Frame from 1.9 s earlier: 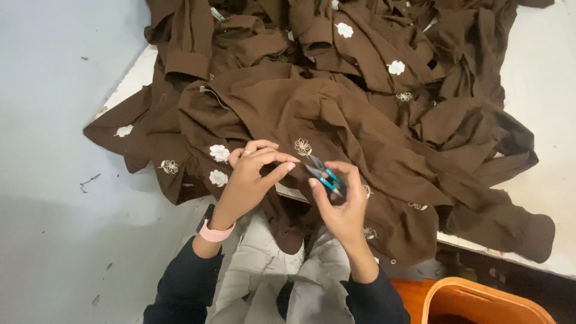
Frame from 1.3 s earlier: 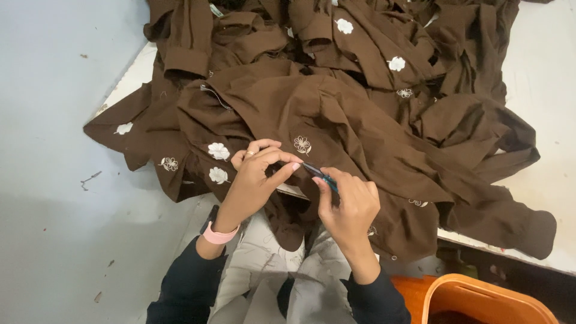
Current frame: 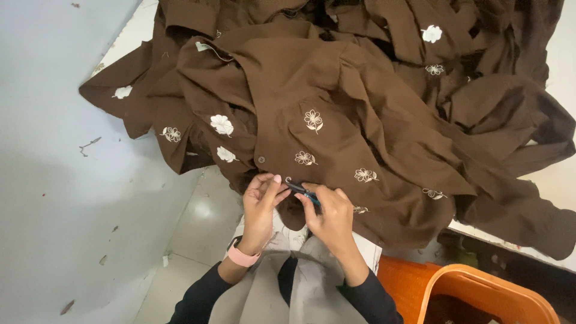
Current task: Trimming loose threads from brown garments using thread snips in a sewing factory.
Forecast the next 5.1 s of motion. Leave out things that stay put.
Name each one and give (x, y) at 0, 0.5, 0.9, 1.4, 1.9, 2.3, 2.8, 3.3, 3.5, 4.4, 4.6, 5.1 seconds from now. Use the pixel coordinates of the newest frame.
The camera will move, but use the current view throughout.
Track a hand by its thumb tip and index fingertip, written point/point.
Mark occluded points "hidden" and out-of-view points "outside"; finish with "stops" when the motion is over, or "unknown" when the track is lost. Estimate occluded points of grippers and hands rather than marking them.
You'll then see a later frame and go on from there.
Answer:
teal thread snips: (304, 192) (347, 219) (329, 217) (365, 228) (375, 240) (367, 236) (375, 235) (394, 186) (411, 195) (395, 217) (423, 191) (385, 204)
brown shirt with white embroidered flowers: (337, 135) (341, 134) (342, 135) (342, 133) (347, 135) (348, 136) (349, 138) (359, 137) (356, 134) (363, 136) (364, 137) (370, 134)
left hand: (277, 177)/(276, 178) (305, 197)/(310, 201) (305, 202)/(308, 210) (330, 219)/(329, 212) (328, 200)/(326, 210) (330, 202)/(322, 213) (333, 202)/(320, 213) (367, 224)/(361, 205) (361, 213)/(356, 194) (367, 212)/(357, 190) (377, 234)/(374, 217) (382, 217)/(380, 189)
right hand: (297, 194)/(303, 193) (337, 216)/(344, 213) (327, 221)/(333, 216) (356, 225)/(364, 223) (368, 240)/(376, 235) (363, 237)/(369, 233) (365, 235)/(376, 232) (366, 179)/(371, 183) (388, 191)/(417, 169) (370, 210)/(378, 197) (396, 177)/(403, 176) (387, 209)/(394, 202)

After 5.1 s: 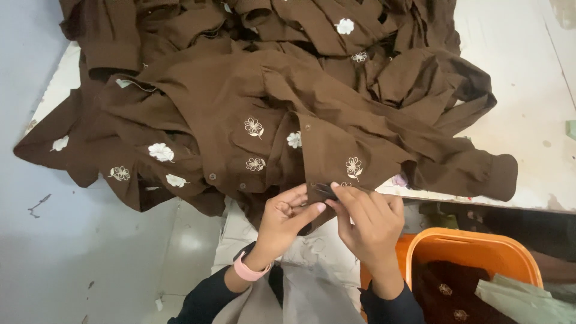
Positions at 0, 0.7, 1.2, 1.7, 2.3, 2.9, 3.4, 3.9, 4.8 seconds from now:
teal thread snips: (328, 191) (347, 196) (339, 196) (326, 200) (355, 203) hidden hidden (444, 177) (290, 211)
brown shirt with white embroidered flowers: (295, 131) (296, 131) (293, 130) (292, 130) (295, 131) (344, 143) (316, 147) (314, 142) (297, 141)
left hand: (328, 204)/(323, 179) (330, 216)/(320, 189) (319, 209)/(323, 184) (322, 212)/(326, 187) (345, 241)/(351, 232) (239, 133)/(230, 114) (112, 53)/(115, 37) (220, 97)/(225, 106) (261, 214)/(273, 222)
right hand: (331, 195)/(334, 188) (325, 192)/(331, 183) (336, 195)/(341, 188) (331, 200)/(336, 195) (341, 200)/(343, 195) (531, 220)/(543, 211) (540, 184)/(544, 171) (440, 176)/(431, 153) (299, 213)/(299, 205)

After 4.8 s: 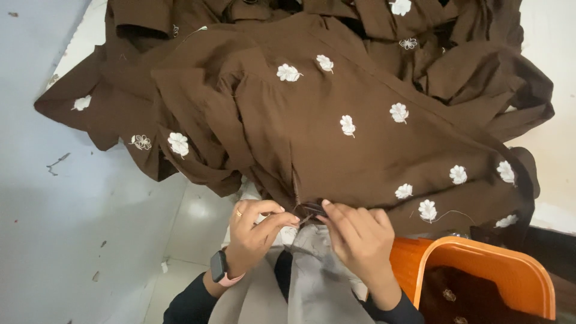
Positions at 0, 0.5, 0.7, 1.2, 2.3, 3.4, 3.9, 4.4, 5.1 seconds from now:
teal thread snips: (315, 210) (306, 212) (304, 213) (350, 237) (324, 207) (311, 211) (299, 211) (297, 211) (302, 212)
left hand: (283, 208)/(295, 219) (278, 206)/(293, 219) (281, 208)/(294, 220) (304, 217)/(283, 195) (301, 201)/(289, 202) (278, 209)/(279, 214) (278, 215)/(274, 222) (253, 228)/(246, 227) (201, 113)/(197, 115)
right hand: (325, 213)/(326, 205) (318, 212)/(316, 205) (323, 212)/(315, 206) (339, 240)/(343, 231) (334, 208)/(334, 203) (317, 217)/(320, 205) (304, 215)/(309, 204) (303, 215)/(304, 206) (295, 206)/(309, 193)

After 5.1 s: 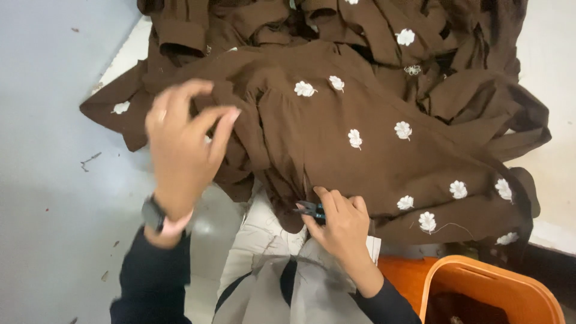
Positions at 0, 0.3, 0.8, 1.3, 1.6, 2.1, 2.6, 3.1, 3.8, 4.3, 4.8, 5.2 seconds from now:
teal thread snips: (311, 211) (326, 211) (442, 186) (483, 203) (470, 202) (516, 194) (449, 144) (422, 191) (371, 221) (369, 221) (367, 221) (367, 226)
brown shirt with white embroidered flowers: (342, 147) (342, 145) (344, 150) (340, 167) (337, 167) (352, 171) (321, 134) (314, 138) (301, 140) stops
left hand: (233, 111)/(228, 114) (244, 77)/(234, 82) (186, 5)/(185, 19) (135, 161)/(139, 176) (234, 197)/(229, 172) (213, 171)/(241, 154) outside (357, 160)/(352, 137) (291, 207)/(293, 215) (296, 213)/(294, 205) (335, 172)/(326, 172) (308, 183)/(315, 196)
right hand: (305, 205)/(318, 193) (331, 205)/(332, 198) (439, 173)/(444, 170) (479, 207)/(490, 196) (451, 184)/(479, 171) (514, 183)/(514, 180) (435, 133)/(442, 135) (406, 175)/(396, 167) (351, 209)/(352, 201) (353, 211)/(351, 208) (352, 213)/(350, 208) (347, 215)/(349, 207)

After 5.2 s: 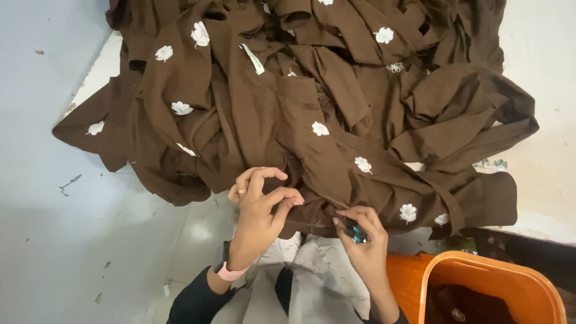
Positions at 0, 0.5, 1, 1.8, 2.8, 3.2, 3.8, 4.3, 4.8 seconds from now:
teal thread snips: (356, 233) (311, 201) (313, 190) (353, 203) hidden hidden (415, 161) (412, 167) (341, 176)
brown shirt with white embroidered flowers: (284, 151) (283, 151) (279, 151) (278, 151) (346, 157) (355, 163) stops
left hand: (291, 194)/(299, 207) (296, 203)/(301, 210) (288, 197)/(298, 208) (321, 190)/(298, 169) (192, 98)/(161, 69) (214, 144)/(237, 117) (315, 145)/(308, 137) (320, 157)/(297, 154) (319, 169)/(304, 173)
right hand: (335, 222)/(337, 214) (316, 204)/(321, 196) (316, 193)/(322, 191) (342, 205)/(350, 193) (563, 198)/(562, 202) unknown

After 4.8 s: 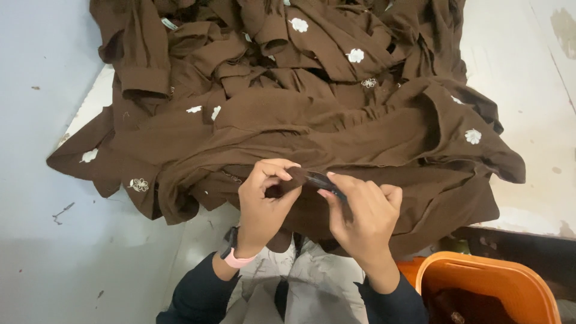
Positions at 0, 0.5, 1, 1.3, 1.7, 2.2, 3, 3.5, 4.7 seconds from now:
teal thread snips: (322, 183) (328, 186) (349, 198) (332, 213) (331, 212) (340, 203) (336, 200) (341, 212) (431, 75)
brown shirt with white embroidered flowers: (335, 169) (334, 169) (333, 166) (334, 165) (335, 164) (337, 164) (335, 165) (339, 164) (342, 154)
left hand: (302, 178)/(288, 182) (298, 182)/(289, 189) (300, 203)/(302, 210) (299, 205)/(303, 209) (301, 203)/(306, 210) (301, 191)/(288, 184) (310, 199)/(303, 185) (304, 210)/(314, 213) (231, 131)/(262, 127)
right hand: (324, 187)/(328, 176) (322, 185)/(325, 174) (328, 200)/(343, 187) (328, 213)/(335, 207) (333, 210)/(338, 207) (334, 202)/(338, 198) (332, 197)/(333, 197) (333, 210)/(337, 208) (425, 71)/(435, 35)

